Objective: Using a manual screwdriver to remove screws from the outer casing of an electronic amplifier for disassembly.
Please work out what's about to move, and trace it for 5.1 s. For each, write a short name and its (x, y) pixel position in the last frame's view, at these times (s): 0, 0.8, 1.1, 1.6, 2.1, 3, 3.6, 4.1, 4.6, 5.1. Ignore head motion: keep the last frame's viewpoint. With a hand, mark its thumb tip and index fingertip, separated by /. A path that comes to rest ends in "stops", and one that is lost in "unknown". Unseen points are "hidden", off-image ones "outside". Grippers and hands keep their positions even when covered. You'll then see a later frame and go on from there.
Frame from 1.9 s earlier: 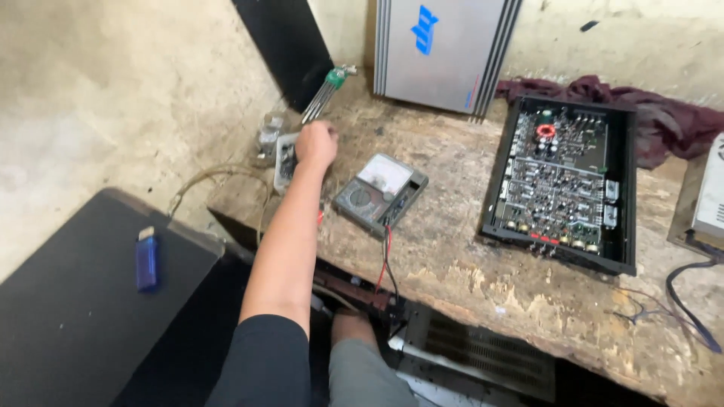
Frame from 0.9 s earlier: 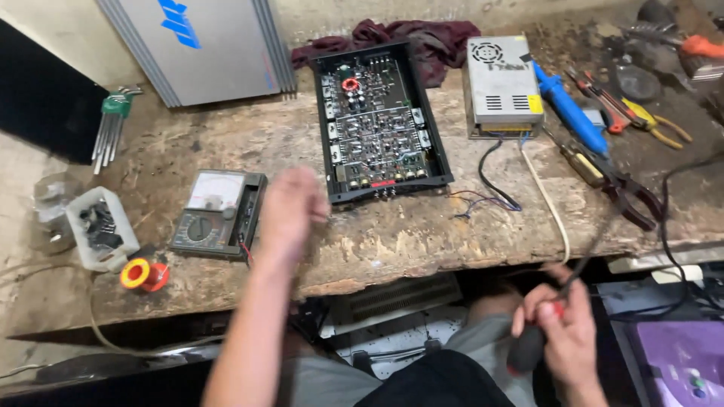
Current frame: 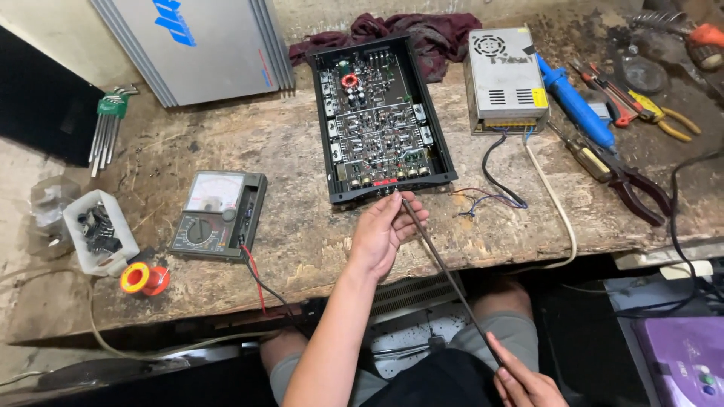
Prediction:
black open amplifier chassis: (377, 120) (377, 120) (377, 120) (378, 109) (391, 33) (375, 20) (375, 19) (372, 16) stops
long screwdriver with red and black handle: (458, 292) (453, 282) (474, 282) (606, 264) (621, 211) (671, 35) (696, 13) outside outside outside
left hand: (401, 198)/(413, 196) (408, 199)/(421, 193) (362, 202)/(350, 173) (360, 178)/(344, 171) (337, 9)/(314, 2) outside outside stops
right hand: (501, 369)/(488, 334) (486, 353)/(478, 322) (504, 352)/(496, 320) (662, 365)/(657, 338) unknown

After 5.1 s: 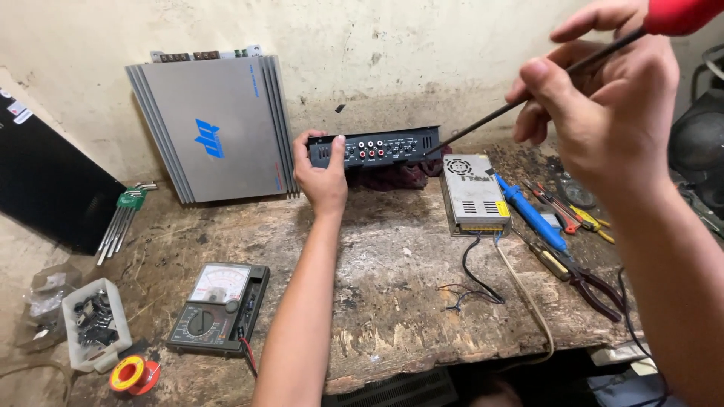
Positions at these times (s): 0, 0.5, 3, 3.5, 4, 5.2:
black open amplifier chassis: (374, 147) (374, 148) (370, 221) (370, 221) (370, 221) (375, 169)
long screwdriver with red and black handle: (588, 61) (569, 63) hidden (433, 353) (436, 359) (632, 249)
left hand: (338, 137)/(322, 134) (338, 137)/(322, 134) (202, 231)/(201, 231) (332, 273)/(338, 274) (345, 272)/(354, 274) (334, 162)/(327, 157)
right hand: (522, 58)/(543, 61) (535, 74)/(543, 70) unknown

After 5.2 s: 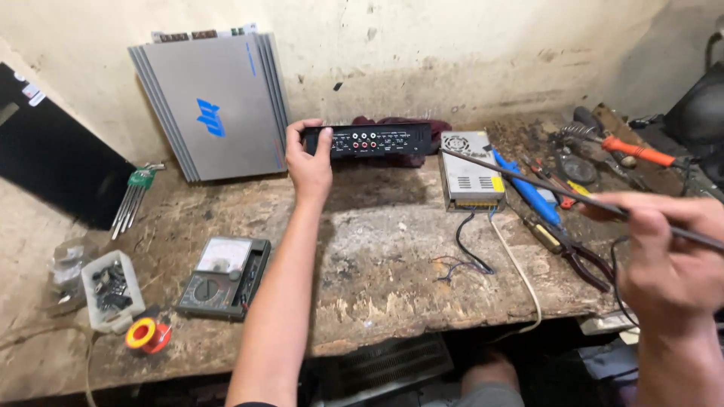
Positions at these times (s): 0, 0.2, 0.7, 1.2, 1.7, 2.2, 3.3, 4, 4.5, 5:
black open amplifier chassis: (369, 140) (363, 130) (364, 131) (364, 129) (365, 127) (366, 126) (377, 146) (369, 185) stops
long screwdriver with red and black handle: (594, 202) (580, 171) (552, 149) (574, 99) (531, 33) (545, 58) (569, 211) hidden hidden (475, 323)
left hand: (327, 132)/(320, 128) (317, 119)/(309, 112) (315, 119)/(308, 114) (318, 119)/(312, 113) (318, 116)/(310, 110) (319, 116)/(309, 111) (329, 143)/(322, 133) (271, 219)/(274, 212) (158, 236)/(160, 236) (249, 216)/(251, 208)
right hand: (647, 203)/(606, 200) (592, 158)/(576, 159) (552, 139)/(551, 141) (496, 102)/(514, 100) (494, 48)/(486, 49) (494, 75)/(495, 67) (493, 173)/(497, 173) unknown

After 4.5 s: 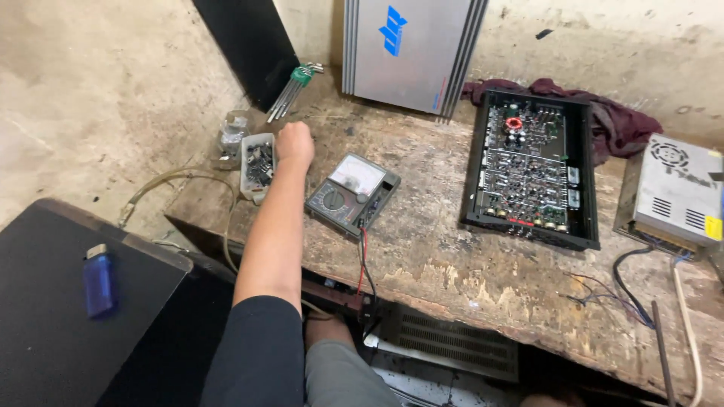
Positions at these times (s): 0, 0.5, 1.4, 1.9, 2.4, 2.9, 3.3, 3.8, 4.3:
black open amplifier chassis: (532, 167) (532, 167) (532, 167) (532, 167) (532, 167) (566, 143) (611, 113) (623, 102) (620, 96)
long screwdriver with red and black handle: hidden (571, 356) (541, 343) (600, 387) (654, 393) (722, 372) outside outside outside
left hand: (302, 136)/(303, 137) (412, 151)/(416, 144) (500, 245)/(509, 243) (505, 238)/(508, 229) (467, 223)/(488, 185) (526, 165)/(529, 158) (559, 87)/(570, 80) (543, 67)/(576, 58) (518, 53)/(566, 50)

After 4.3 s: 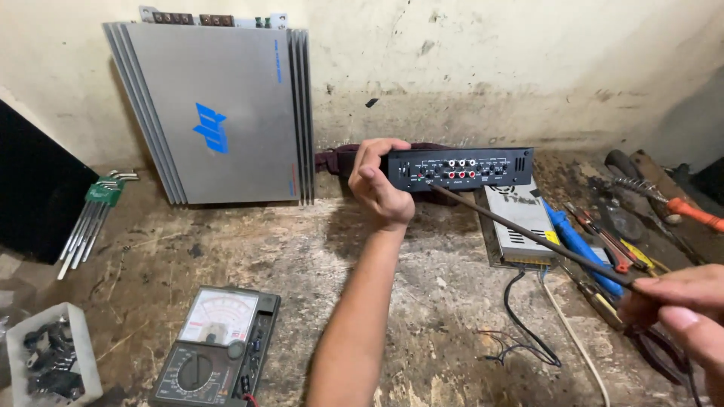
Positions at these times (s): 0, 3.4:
black open amplifier chassis: (460, 168) (421, 117)
left hand: (361, 172)/(405, 150) (434, 93)/(439, 92)
right hand: (671, 315)/(640, 285) (589, 145)/(585, 128)

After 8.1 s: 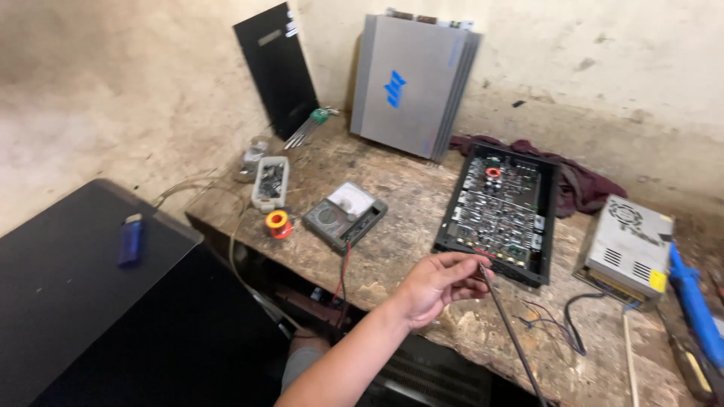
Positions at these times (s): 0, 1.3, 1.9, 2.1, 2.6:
black open amplifier chassis: (500, 213) (534, 188) (539, 147) stops
long screwdriver with red and black handle: hidden outside (667, 218) (639, 204) (628, 200)
left hand: (472, 263)/(485, 259) (487, 206)/(488, 198) (469, 117)/(499, 112) (468, 117)/(498, 122) (468, 120)/(498, 126)

